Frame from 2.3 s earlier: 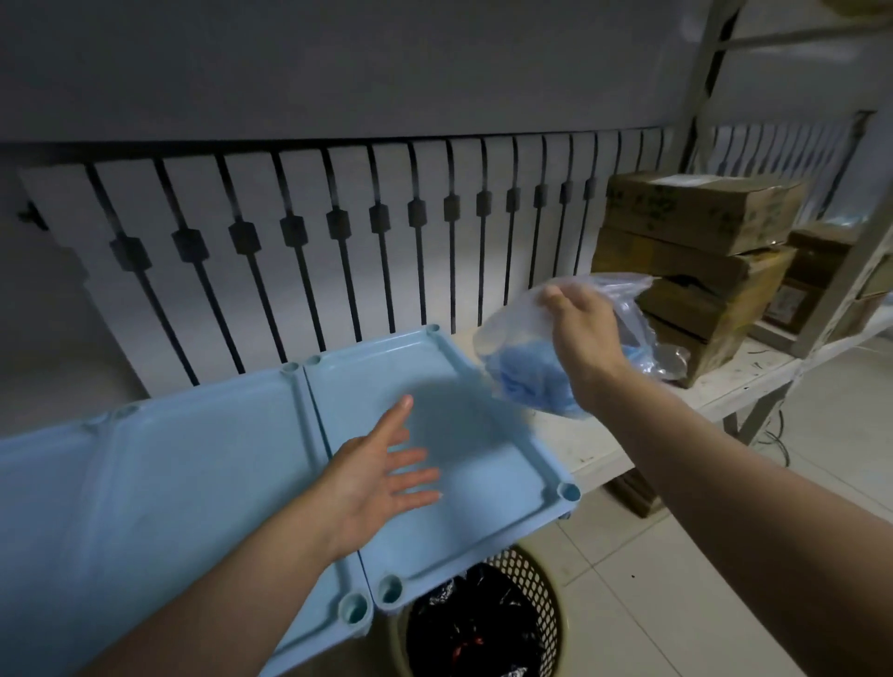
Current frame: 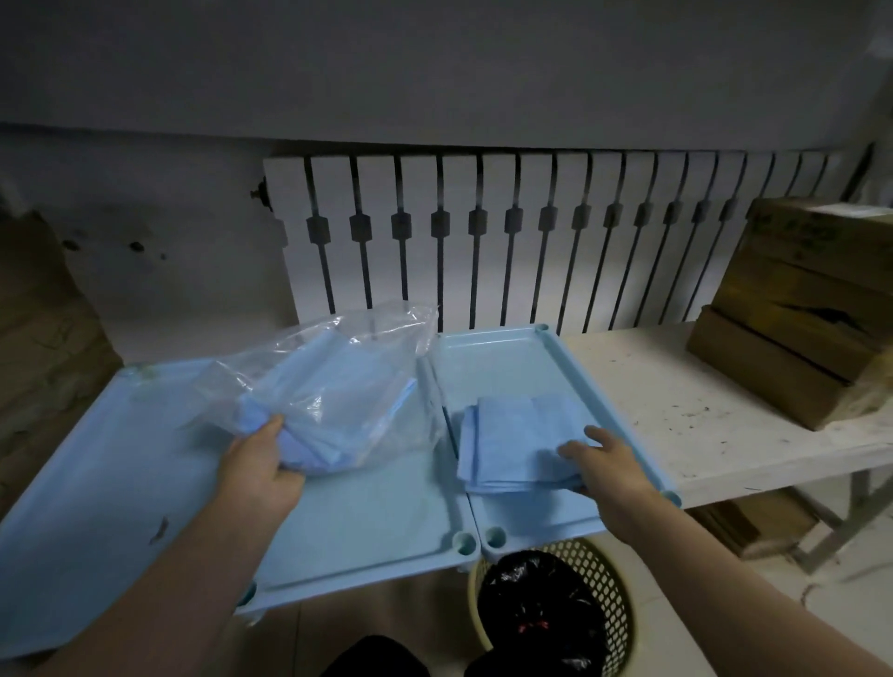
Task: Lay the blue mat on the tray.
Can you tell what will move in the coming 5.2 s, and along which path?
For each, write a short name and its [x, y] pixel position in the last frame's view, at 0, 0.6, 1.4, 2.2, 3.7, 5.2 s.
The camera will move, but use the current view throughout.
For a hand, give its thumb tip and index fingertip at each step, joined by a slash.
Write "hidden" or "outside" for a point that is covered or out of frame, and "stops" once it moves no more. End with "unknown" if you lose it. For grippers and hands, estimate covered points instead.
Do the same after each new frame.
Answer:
clear plastic bag of blue pads: [324, 391] [624, 363] [703, 402] stops
blue mat with white absorbent center: [523, 442] [537, 463] [527, 456] [468, 391] [492, 349] [454, 426]
left hand: [282, 412]/[288, 411] [531, 393]/[518, 381] [492, 466]/[474, 428] [392, 389]/[382, 384] [400, 422]/[519, 466] [467, 294]/[427, 258]
right hand: [562, 447]/[578, 439] [608, 411]/[611, 395] [570, 440]/[600, 424] [510, 380]/[504, 367] [543, 329]/[521, 325] [498, 294]/[482, 296]

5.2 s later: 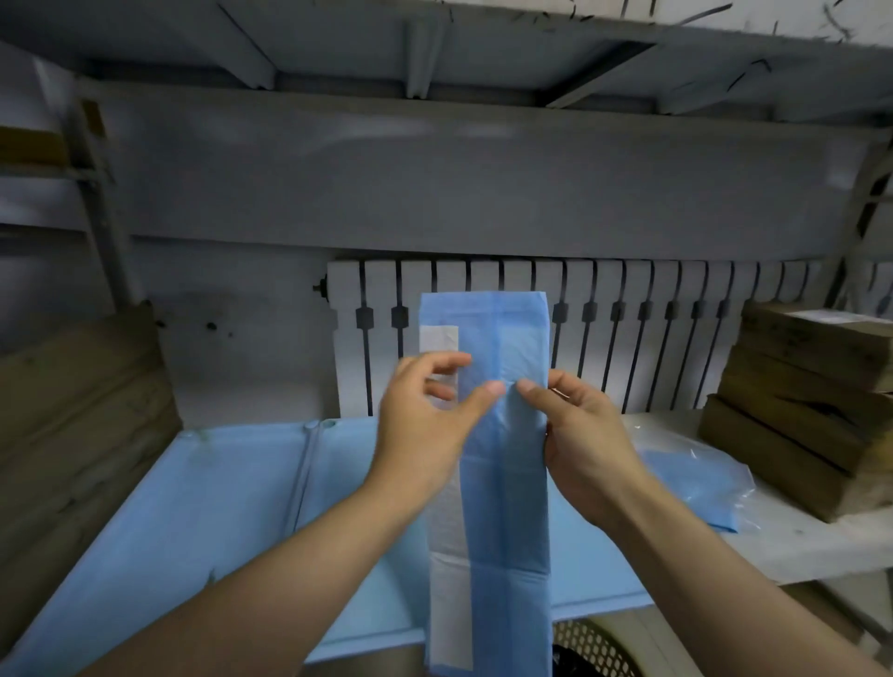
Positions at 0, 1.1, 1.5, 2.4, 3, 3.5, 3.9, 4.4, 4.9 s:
blue mat with white absorbent center: [488, 482] [481, 496] [486, 492] [467, 477] [424, 458] [470, 493] [465, 514] [459, 520] [452, 505]
left hand: [498, 382]/[469, 356] [385, 362]/[408, 384] [472, 394]/[465, 391] [374, 346]/[389, 360] [242, 298]/[226, 353] [345, 366]/[340, 391] [369, 414]/[374, 422] [458, 545]/[447, 512] [518, 599]/[454, 507]
right hand: [520, 383]/[507, 383] [548, 399]/[537, 393] [521, 386]/[547, 395] [563, 349]/[551, 354] [618, 309]/[605, 292] [580, 354]/[574, 352] [520, 411]/[532, 404] [498, 514]/[518, 526] [467, 503]/[491, 512]

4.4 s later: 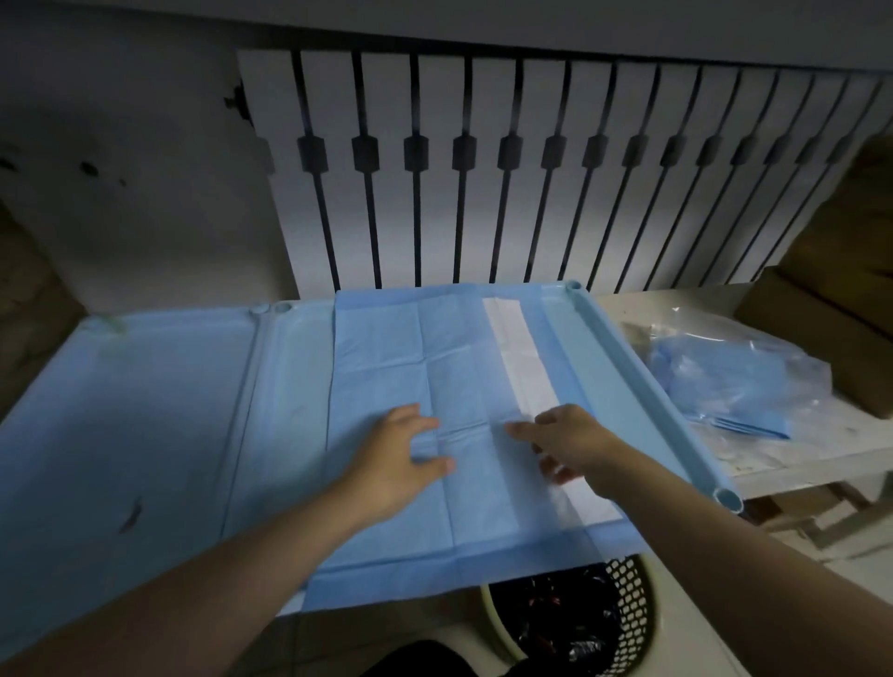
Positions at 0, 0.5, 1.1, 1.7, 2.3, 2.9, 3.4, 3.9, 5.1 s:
blue mat with white absorbent center: [453, 433] [446, 425] [370, 449] [357, 464] [369, 459] [393, 523] [465, 503] [472, 506] [456, 442]
left hand: [452, 463]/[438, 421] [536, 548]/[448, 425] [126, 483]/[144, 485] [124, 552]/[1, 515] [275, 667]/[277, 659] [424, 543]/[383, 569] [389, 422]/[369, 386] [459, 404]/[458, 400] [286, 329]/[264, 335]
right hand: [504, 427]/[526, 436] [466, 425]/[502, 440] [410, 479]/[415, 475] [391, 539]/[411, 504] [394, 604]/[411, 657] [536, 496]/[539, 515] [661, 453]/[654, 472] [649, 437]/[658, 456] [591, 278]/[577, 304]

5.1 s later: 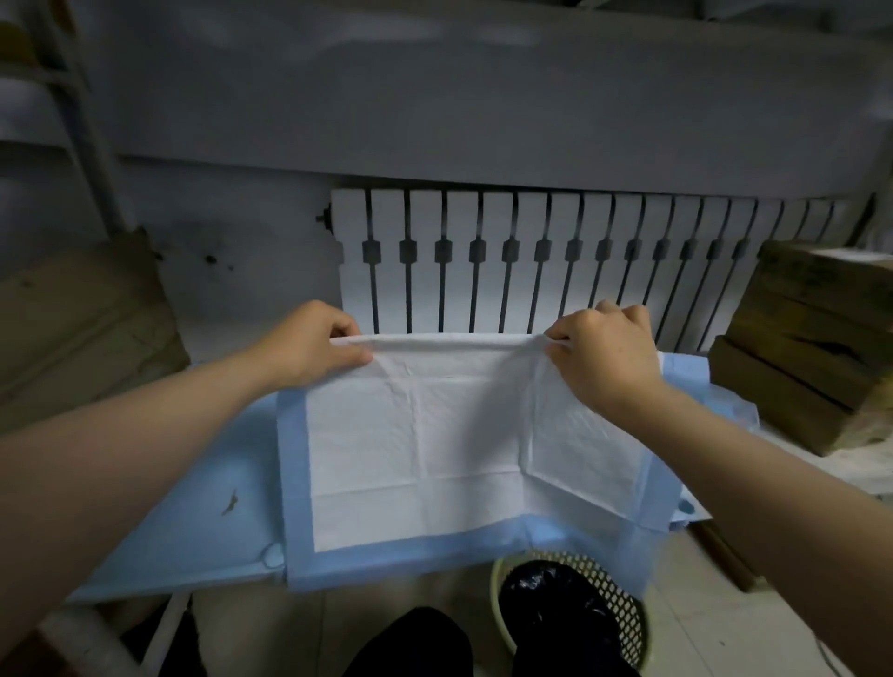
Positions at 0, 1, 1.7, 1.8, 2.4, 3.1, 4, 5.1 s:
blue mat with white absorbent center: [474, 440] [467, 367] [450, 450] [450, 450] [448, 429] [451, 428] [456, 435] [458, 443]
left hand: [374, 354]/[361, 358] [370, 411]/[380, 408] [327, 498]/[312, 493] [329, 503]/[317, 499] [339, 508]/[318, 490] [361, 486]/[343, 476] [379, 489]/[354, 463] [363, 490]/[363, 493]
right hand: [556, 326]/[550, 343] [567, 395]/[560, 386] [483, 483]/[479, 460] [479, 545]/[463, 501] [470, 464]/[455, 457] [480, 466]/[468, 457] [408, 486]/[399, 486] [385, 496]/[380, 482]

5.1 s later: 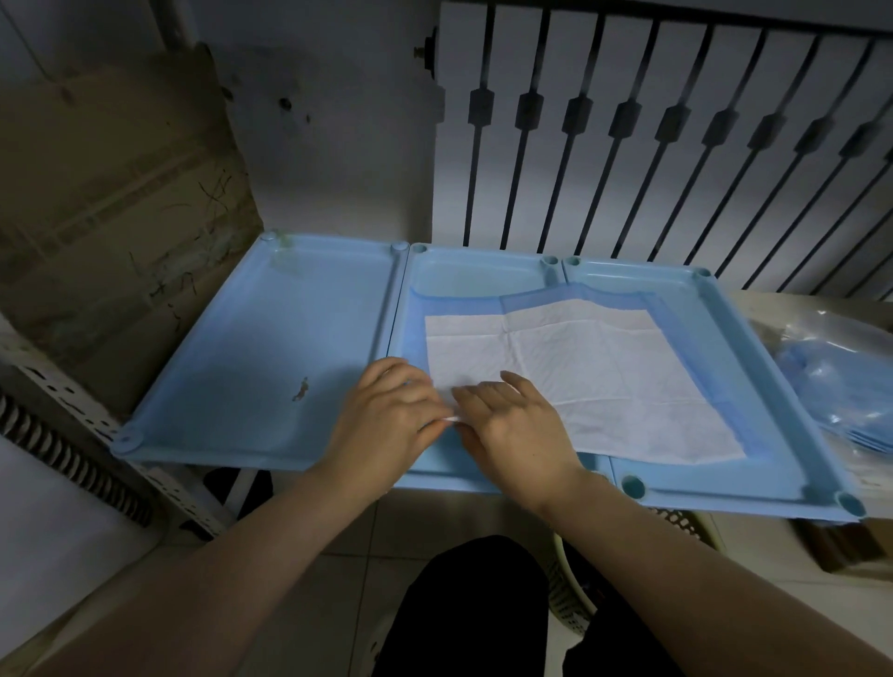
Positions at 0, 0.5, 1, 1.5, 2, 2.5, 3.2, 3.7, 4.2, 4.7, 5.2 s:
blue mat with white absorbent center: [565, 374] [562, 370] [558, 371] [559, 379] [564, 380] [560, 387] [575, 376] [588, 422] [636, 259] [864, 317] outside
left hand: [449, 412]/[447, 414] [431, 429]/[426, 408] [487, 446]/[508, 427] [597, 420]/[625, 373] [545, 476]/[582, 426] [557, 483]/[597, 431] [491, 365]/[502, 395] [573, 206]/[591, 221] outside/[811, 22] outside outside
right hand: [470, 421]/[465, 402] [620, 440]/[595, 443] [658, 455]/[630, 455] [715, 463]/[706, 461] [723, 459]/[699, 461] [699, 490]/[689, 408] [672, 422]/[646, 409] [669, 421]/[685, 364] [822, 296]/[754, 301] outside unknown

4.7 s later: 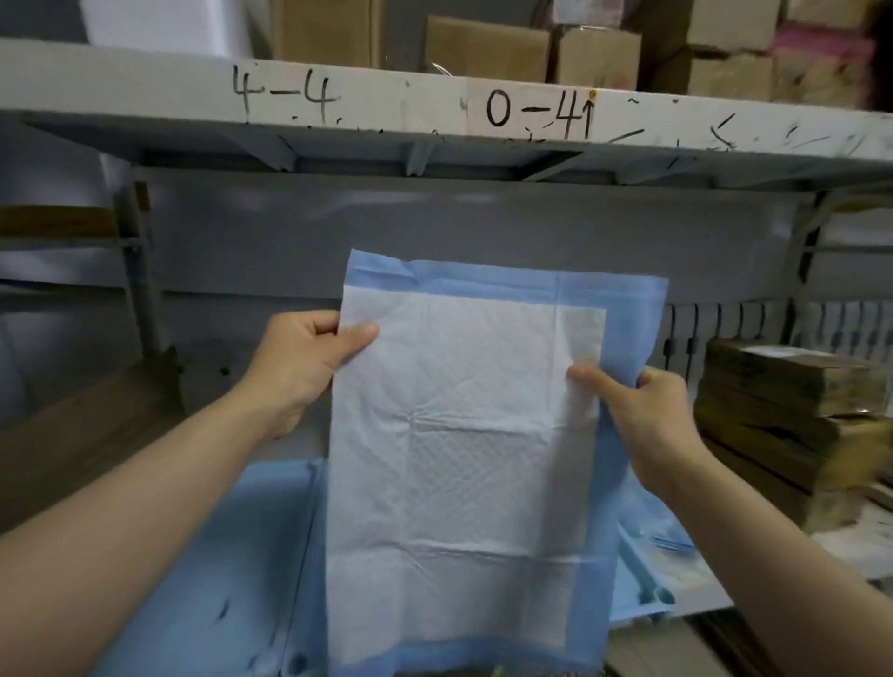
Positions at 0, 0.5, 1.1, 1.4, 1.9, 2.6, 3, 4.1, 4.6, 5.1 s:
blue mat with white absorbent center: [481, 461] [553, 426] [523, 531] [524, 550] [541, 538] [540, 538] [538, 535] [540, 544] stops
left hand: [376, 326]/[379, 323] [427, 297]/[423, 304] [448, 444]/[449, 445] [450, 481]/[449, 473] [461, 464]/[456, 457] [459, 464]/[456, 456] [485, 477]/[483, 455] [468, 482]/[464, 468] [467, 484]/[466, 466] [480, 502]/[476, 498]
right hand: [572, 367]/[580, 378] [644, 291]/[649, 315] [574, 447]/[580, 455] [575, 481]/[578, 483] [571, 456]/[577, 444] [571, 462]/[574, 442] [505, 477]/[507, 454] [509, 471]/[526, 453] [518, 476]/[534, 456] [540, 511]/[555, 485]

